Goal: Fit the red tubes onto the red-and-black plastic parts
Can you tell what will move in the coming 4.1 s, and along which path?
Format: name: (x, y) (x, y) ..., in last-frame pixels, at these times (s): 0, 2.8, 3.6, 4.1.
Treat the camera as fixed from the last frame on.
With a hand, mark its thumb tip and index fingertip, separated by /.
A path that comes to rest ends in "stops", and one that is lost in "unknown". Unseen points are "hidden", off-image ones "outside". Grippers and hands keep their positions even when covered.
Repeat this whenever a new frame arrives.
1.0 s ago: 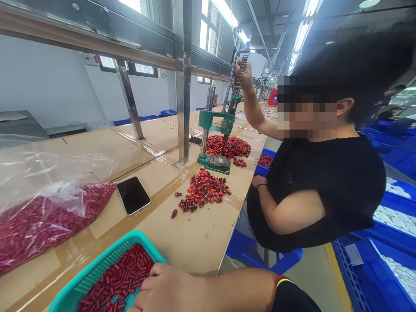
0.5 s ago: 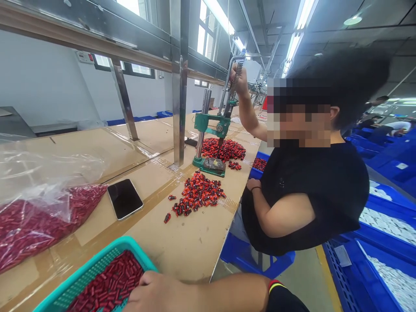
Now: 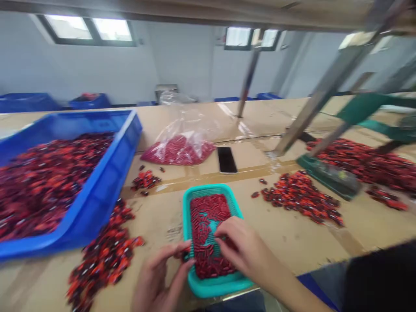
red-and-black plastic part: hidden hidden (172, 274) (194, 298)
left hand: (183, 261)/(173, 250) (130, 256)/(145, 243) (179, 277)/(169, 261) (192, 296)/(181, 310)
right hand: (219, 237)/(217, 239) (223, 242)/(218, 232) (215, 254)/(208, 264) (207, 302)/outside

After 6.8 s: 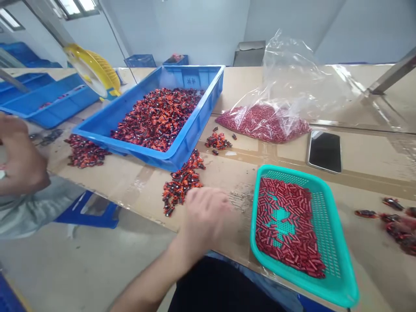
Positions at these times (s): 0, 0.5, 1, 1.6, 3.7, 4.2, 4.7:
red-and-black plastic part: hidden hidden (243, 223) (265, 239) hidden hidden hidden
left hand: (229, 204)/(228, 205) (213, 196)/(217, 194) (252, 230)/(244, 223) (265, 244)/(262, 242) outside (220, 179)/(228, 180) (216, 166)/(215, 167)

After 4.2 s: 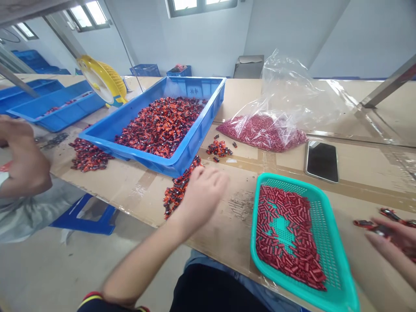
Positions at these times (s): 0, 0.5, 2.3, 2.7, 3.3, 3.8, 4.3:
red-and-black plastic part: hidden hidden hidden hidden hidden (238, 177) (274, 239)
left hand: (222, 185)/(229, 187) (218, 173)/(216, 174) (268, 256)/(269, 281) outside (224, 164)/(223, 162) (240, 177)/(242, 173) (276, 248)/(278, 239)

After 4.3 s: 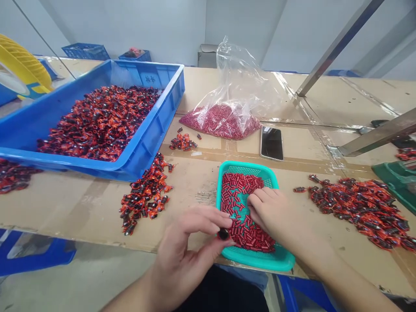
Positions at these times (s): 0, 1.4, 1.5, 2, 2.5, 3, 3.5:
red-and-black plastic part: hidden hidden hidden hidden hidden (196, 218) (214, 232)
left hand: (227, 241)/(223, 234) (249, 279)/(258, 300) (247, 277)/(257, 294) (180, 174)/(183, 173) (193, 178)/(190, 181) (196, 217)/(198, 209) (219, 238)/(214, 225)

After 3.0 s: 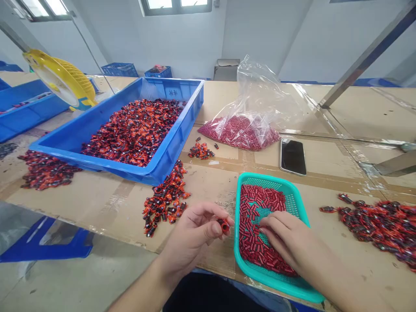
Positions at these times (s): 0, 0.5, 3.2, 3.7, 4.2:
red-and-black plastic part: (224, 226) (244, 242) hidden hidden hidden
red-and-black plastic part: hidden hidden hidden (239, 218) (249, 252)
left hand: (225, 225)/(223, 218) (250, 250)/(244, 235) (202, 155)/(198, 149) (234, 220)/(237, 222) (246, 253)/(229, 266)
right hand: (265, 227)/(261, 229) (274, 254)/(271, 255) unknown

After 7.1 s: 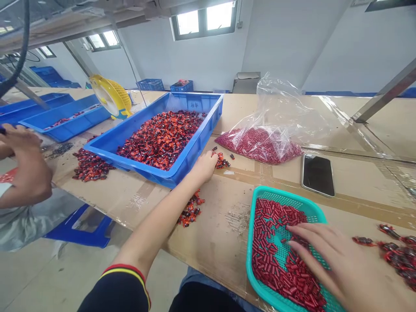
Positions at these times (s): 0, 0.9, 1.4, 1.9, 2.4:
red-and-black plastic part: hidden (251, 255) (243, 223) hidden hidden
left hand: (223, 164)/(220, 159) (248, 254)/(236, 266) (244, 229)/(240, 228) (236, 176)/(234, 168) (218, 163)/(215, 158)
right hand: (293, 247)/(285, 230) (292, 238)/(283, 236) (281, 242)/(286, 247) (282, 247)/(285, 253) (279, 244)/(284, 249)

